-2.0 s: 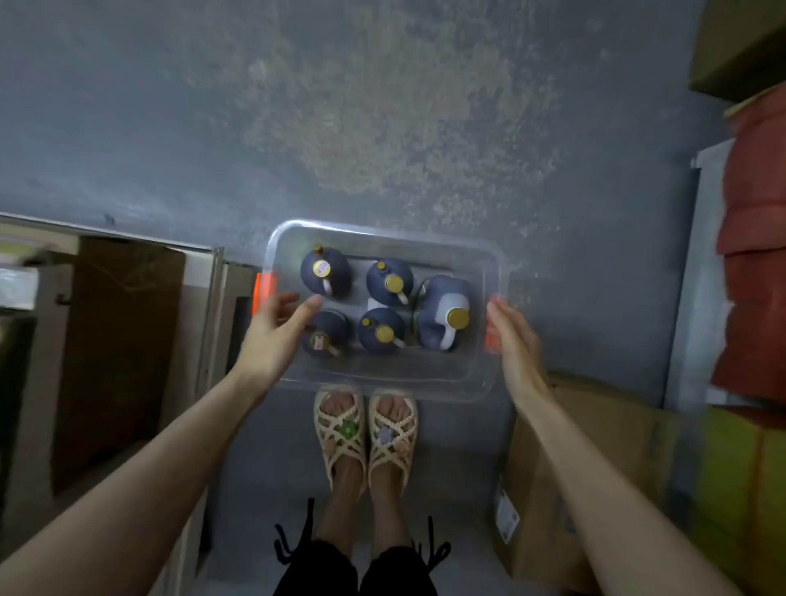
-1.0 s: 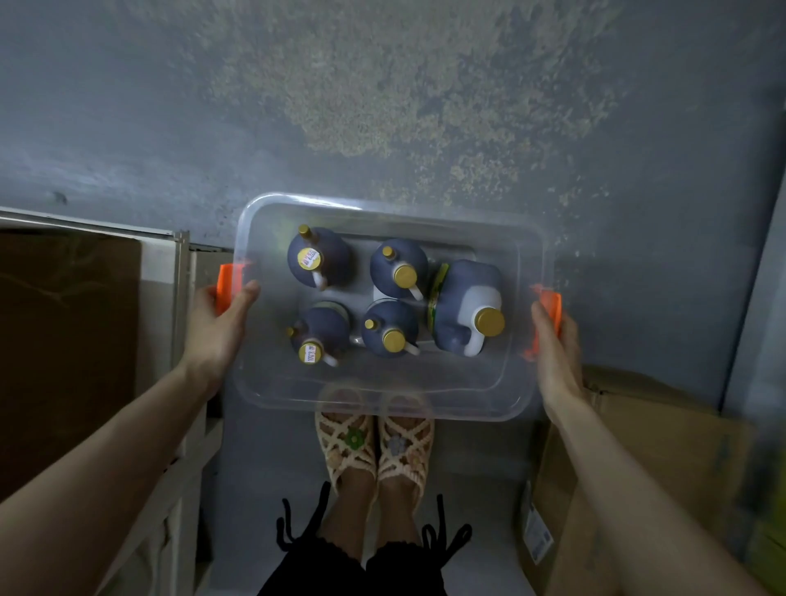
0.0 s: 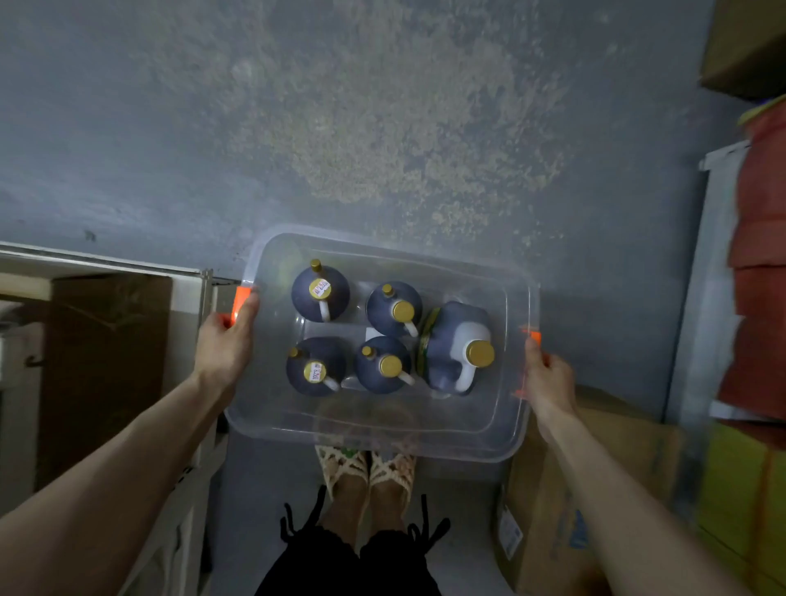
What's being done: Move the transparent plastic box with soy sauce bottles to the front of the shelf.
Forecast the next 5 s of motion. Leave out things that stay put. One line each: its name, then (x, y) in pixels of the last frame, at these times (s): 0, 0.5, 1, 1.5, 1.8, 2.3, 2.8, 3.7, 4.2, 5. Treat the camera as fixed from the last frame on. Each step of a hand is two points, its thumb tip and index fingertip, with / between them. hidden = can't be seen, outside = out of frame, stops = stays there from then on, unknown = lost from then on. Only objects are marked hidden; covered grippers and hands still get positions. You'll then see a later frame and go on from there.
transparent plastic box with orange latches: (386, 343) (387, 221) hidden hidden hidden hidden hidden hidden outside outside
soy sauce bottle with gold cap: (394, 308) (385, 65) hidden hidden hidden hidden hidden hidden outside outside
soy sauce bottle with gold cap: (382, 365) (383, 272) hidden hidden hidden hidden hidden outside outside outside
left hand: (254, 289)/(255, 318) outside/(33, 177) unknown
right hand: (528, 328)/(515, 359) (775, 104)/(740, 225) unknown

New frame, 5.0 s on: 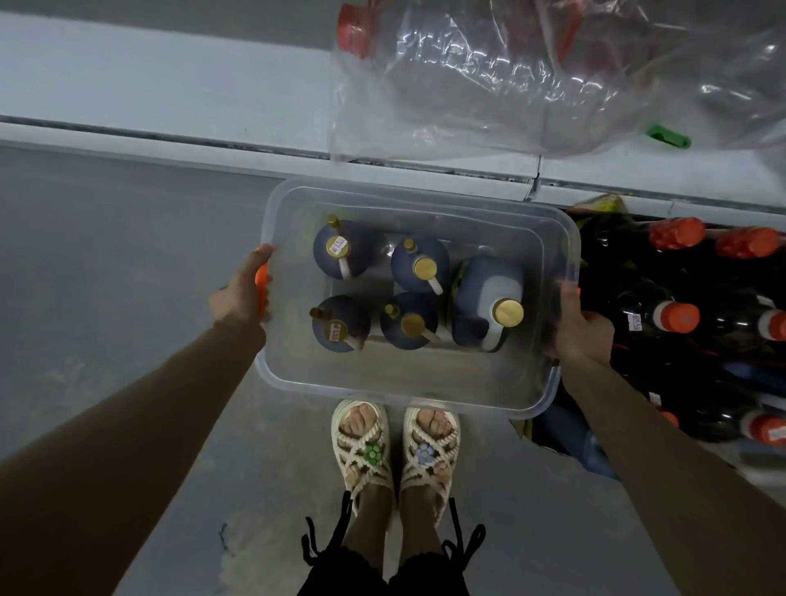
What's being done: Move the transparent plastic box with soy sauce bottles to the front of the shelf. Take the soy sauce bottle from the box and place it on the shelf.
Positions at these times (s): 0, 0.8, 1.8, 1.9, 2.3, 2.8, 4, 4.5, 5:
left hand: (272, 245)/(272, 272) (272, 270)/(278, 279) (366, 267)/(364, 258) stops
right hand: (565, 276)/(549, 309) (565, 302)/(556, 309) (414, 263)/(436, 242) (414, 263)/(432, 244) (440, 256)/(448, 242) unknown

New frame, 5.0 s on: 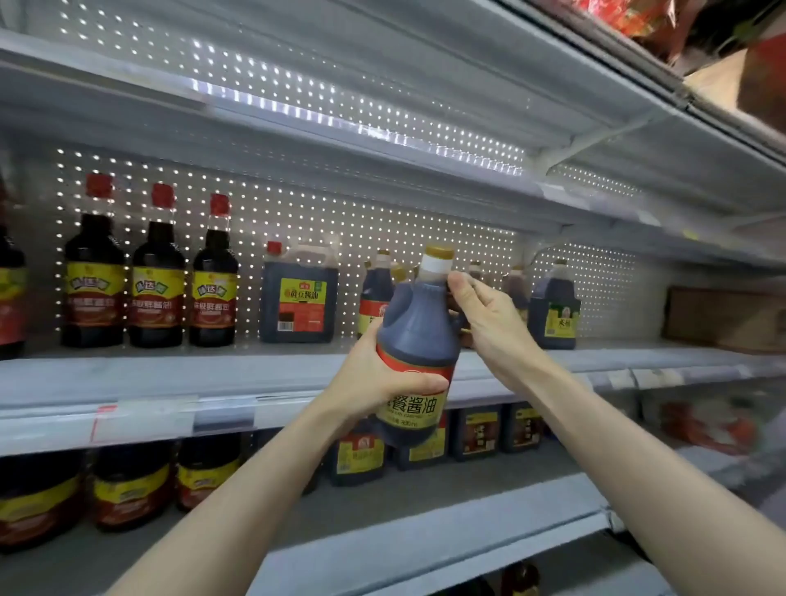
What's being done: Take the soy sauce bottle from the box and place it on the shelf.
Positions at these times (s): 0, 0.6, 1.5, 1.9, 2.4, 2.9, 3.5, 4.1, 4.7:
soy sauce bottle with gold cap: (416, 354) (453, 304) (478, 315) (474, 318) (475, 318) (473, 318) (471, 318) stops
left hand: (445, 388)/(410, 324) (477, 334)/(444, 288) (502, 322)/(474, 299) (502, 319)/(462, 302) (469, 310)/(449, 310) (470, 318)/(453, 310) (463, 312)/(449, 310) (464, 320)/(449, 316) (462, 320)/(449, 316)
right hand: (449, 273)/(422, 278) (483, 245)/(458, 247) (486, 262)/(477, 276) (485, 267)/(469, 276) (494, 310)/(475, 308) (490, 312)/(476, 306) (488, 311)/(473, 305) stops

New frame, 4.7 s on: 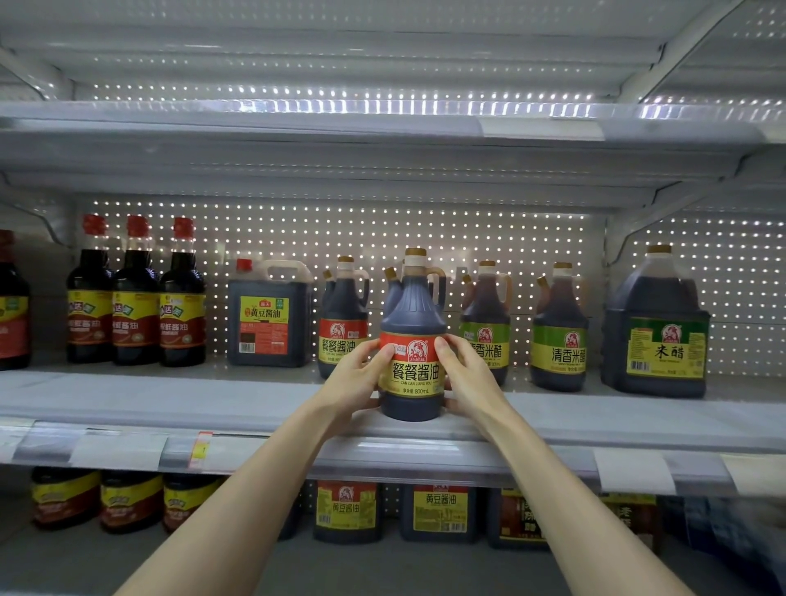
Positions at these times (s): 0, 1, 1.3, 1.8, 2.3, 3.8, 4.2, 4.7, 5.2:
soy sauce bottle with gold cap: (413, 343) (412, 327) stops
left hand: (392, 346)/(391, 339) (379, 327)/(377, 325) (356, 313)/(348, 300) outside unknown
right hand: (437, 337)/(434, 330) (448, 315)/(451, 305) (424, 290)/(419, 276) outside unknown

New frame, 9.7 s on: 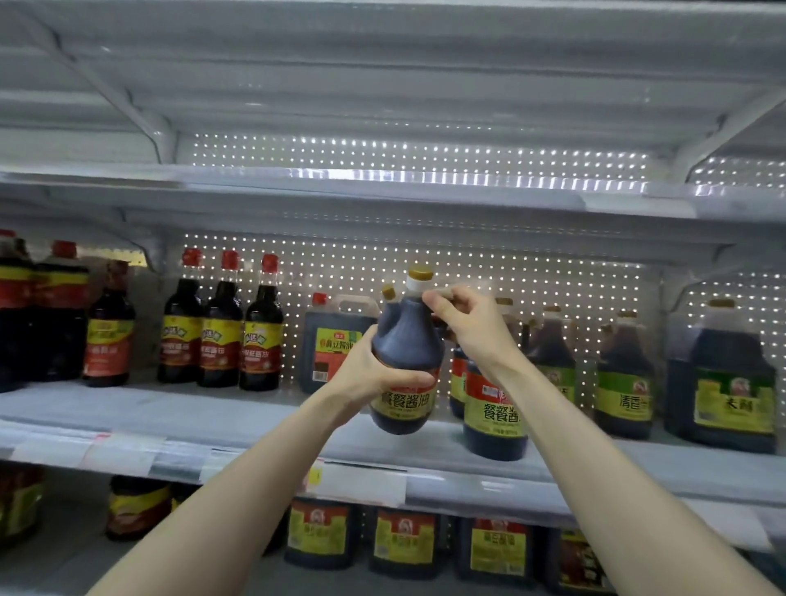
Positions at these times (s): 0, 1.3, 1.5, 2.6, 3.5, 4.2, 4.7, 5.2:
soy sauce bottle with gold cap: (407, 356) (406, 379) (406, 379) (412, 377) stops
left hand: (434, 382)/(408, 335) (389, 367)/(384, 365) (390, 375)/(386, 365) (398, 386)/(390, 373) (399, 395)/(394, 372) (398, 395)/(392, 377) (397, 396)/(390, 377) (400, 412)/(388, 385)
right hand: (427, 292)/(426, 303) (437, 379)/(436, 367) (428, 383)/(431, 367) (433, 387)/(436, 373) (435, 388)/(440, 374) (435, 390)/(440, 373) (435, 390)/(442, 373) (444, 406)/(449, 390)

